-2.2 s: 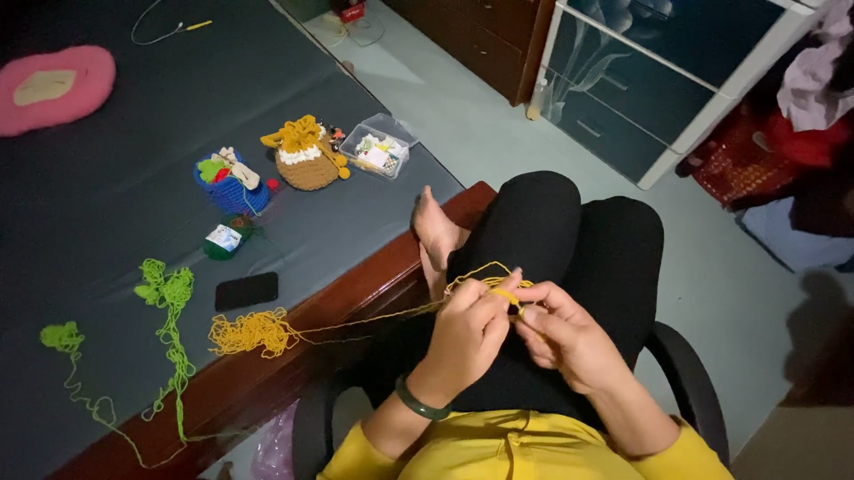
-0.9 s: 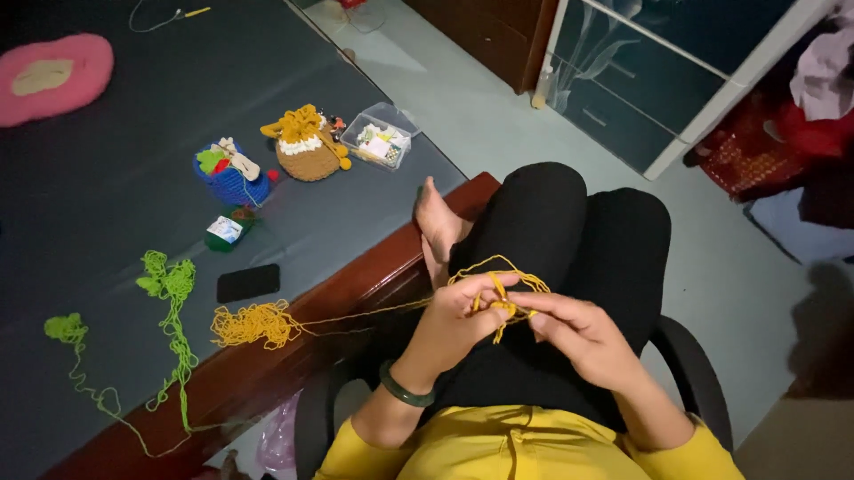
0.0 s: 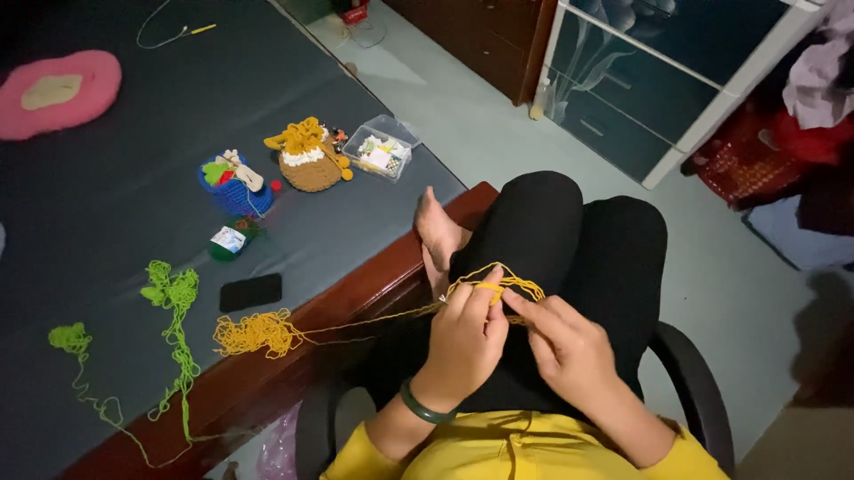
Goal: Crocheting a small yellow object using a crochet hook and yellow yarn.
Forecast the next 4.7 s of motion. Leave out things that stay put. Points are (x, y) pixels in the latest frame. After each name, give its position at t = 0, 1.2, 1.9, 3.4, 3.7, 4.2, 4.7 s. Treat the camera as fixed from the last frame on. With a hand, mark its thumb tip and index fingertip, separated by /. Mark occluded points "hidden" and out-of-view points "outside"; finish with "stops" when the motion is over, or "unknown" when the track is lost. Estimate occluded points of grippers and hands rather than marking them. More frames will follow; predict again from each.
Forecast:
yellow-handled crochet hook: (515, 301) (515, 311) (519, 308) (533, 318) (527, 310) (514, 311) (521, 304)
small yellow crochet piece with yarn: (496, 296) (495, 309) (506, 304) (492, 314) (494, 301) (501, 301) (488, 291)
left hand: (493, 304)/(500, 268) (489, 308)/(509, 280) (502, 309)/(504, 261) (484, 317)/(509, 286) (491, 312)/(505, 274) (492, 306)/(498, 268) (478, 296)/(496, 268)
right hand: (537, 322)/(510, 295) (525, 325)/(499, 294) (524, 313)/(519, 302) (545, 331)/(505, 313) (537, 328)/(506, 303) (518, 320)/(512, 304) (528, 316)/(503, 292)

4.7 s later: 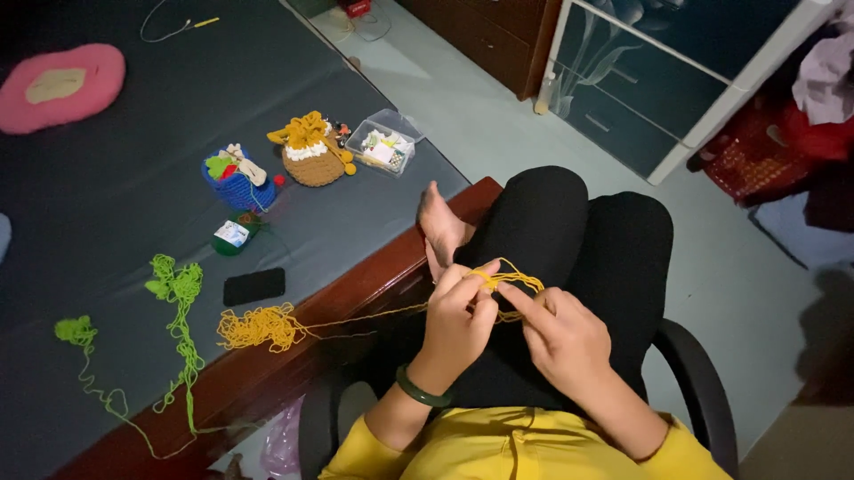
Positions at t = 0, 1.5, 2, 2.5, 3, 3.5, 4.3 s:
small yellow crochet piece with yarn: (490, 287) (495, 300) (489, 311) (498, 310) (497, 302) (502, 297) (486, 291)
left hand: (480, 292)/(498, 264) (491, 299)/(496, 252) (487, 308)/(513, 272) (488, 310)/(508, 297) (488, 304)/(506, 267) (495, 300)/(500, 288) (478, 298)/(492, 268)
right hand: (530, 312)/(505, 288) (538, 314)/(528, 304) (540, 322)/(533, 317) (541, 320)/(511, 302) (549, 319)/(512, 300) (523, 317)/(510, 297) (538, 314)/(503, 291)

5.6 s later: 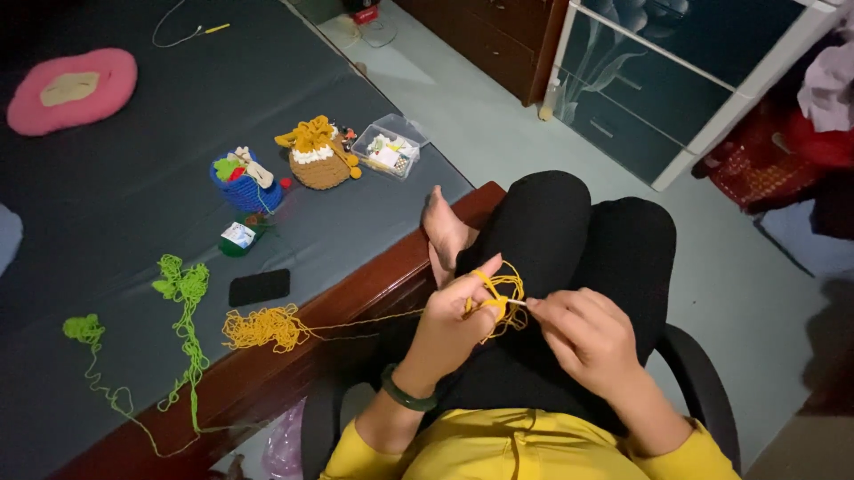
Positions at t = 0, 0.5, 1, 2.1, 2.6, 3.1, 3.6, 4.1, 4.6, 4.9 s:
yellow-handled crochet hook: (527, 304) (528, 318) (539, 316) (521, 303) (523, 309) (523, 311) (524, 298) (534, 311) (528, 311) (537, 309)
left hand: (495, 311)/(483, 326) (503, 317)/(512, 272) (486, 316)/(475, 328) (490, 300)/(494, 264) (500, 310)/(503, 309) (505, 311)/(511, 313) (496, 302)/(499, 257) (489, 310)/(505, 268) stops
right hand: (542, 318)/(532, 305) (536, 325)/(510, 306) (555, 326)/(513, 310) (537, 314)/(512, 293) (533, 316)/(508, 291) (534, 316)/(511, 298) (536, 314)/(524, 303) (545, 319)/(532, 307) (550, 320)/(514, 308) (548, 317)/(511, 301)

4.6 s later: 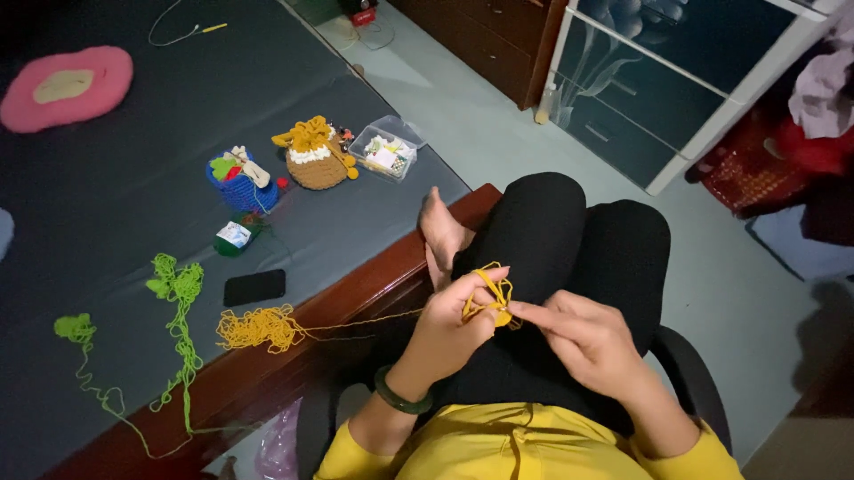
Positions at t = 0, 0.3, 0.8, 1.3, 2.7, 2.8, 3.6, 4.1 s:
small yellow crochet piece with yarn: (499, 315) (496, 306) (506, 301) (489, 297) (514, 300) (511, 302) (512, 301) (497, 307)
left hand: (486, 314)/(507, 273) (488, 311)/(505, 269) (498, 307)/(500, 263) (486, 307)/(492, 280) (510, 304)/(518, 267) (507, 307)/(514, 273) (508, 305)/(509, 259) (493, 304)/(488, 249)
right hand: (549, 321)/(513, 308) (547, 318)/(511, 302) (527, 316)/(516, 303) (539, 310)/(506, 291) (533, 312)/(520, 300) (530, 313)/(519, 297) (532, 311)/(523, 301) (538, 319)/(530, 304)

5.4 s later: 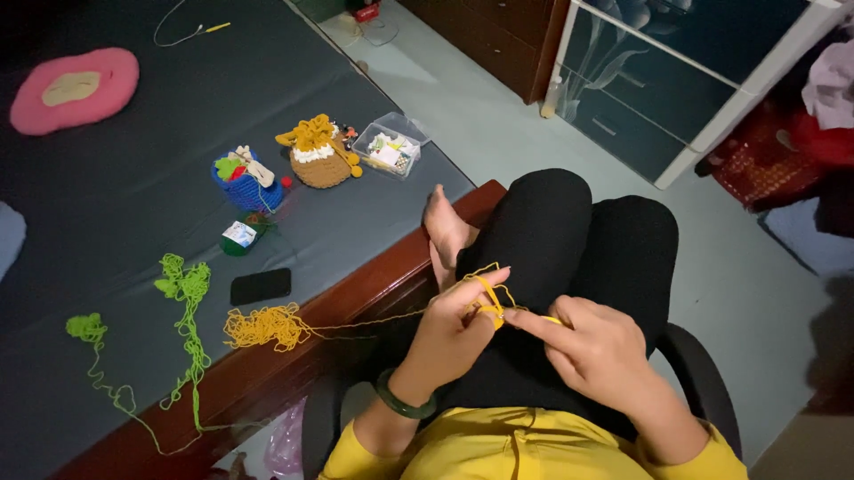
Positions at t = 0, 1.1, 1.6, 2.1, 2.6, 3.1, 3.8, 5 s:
yellow-handled crochet hook: (540, 317) (516, 306) (515, 307) (527, 314) (529, 304) (537, 315) stops
small yellow crochet piece with yarn: (492, 316) (500, 301) (491, 296) (496, 305) (496, 296) (489, 308) (507, 305) (494, 300)
left hand: (484, 314)/(509, 273) (498, 307)/(499, 259) (482, 304)/(496, 258) (497, 301)/(513, 273) (494, 295)/(496, 250) (486, 314)/(504, 270) (497, 315)/(509, 272) (492, 307)/(498, 309)
right hand: (555, 324)/(511, 315) (533, 322)/(515, 301) (529, 319)/(504, 294) (532, 319)/(508, 297) (531, 315)/(527, 293) (541, 320)/(527, 313) (548, 315)/(523, 293) (551, 321)/(512, 300)

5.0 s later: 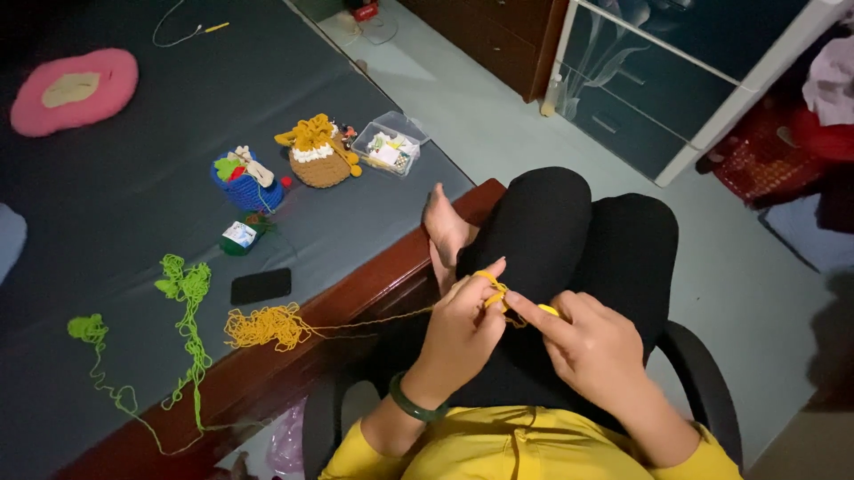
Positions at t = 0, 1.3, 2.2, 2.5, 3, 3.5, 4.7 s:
yellow-handled crochet hook: (539, 307) (520, 306) (527, 307) (522, 302) (529, 316) (538, 308) (532, 303)
left hand: (493, 305)/(498, 307) (486, 303)/(494, 295) (496, 302)/(504, 268) (487, 304)/(493, 309) (492, 314)/(506, 295) (488, 304)/(501, 309) (491, 299)/(488, 254)
right hand: (552, 319)/(513, 298) (529, 317)/(510, 286) (533, 316)/(529, 296) (535, 315)/(523, 301) (539, 320)/(517, 299) (555, 314)/(513, 302) (543, 308)/(511, 289)

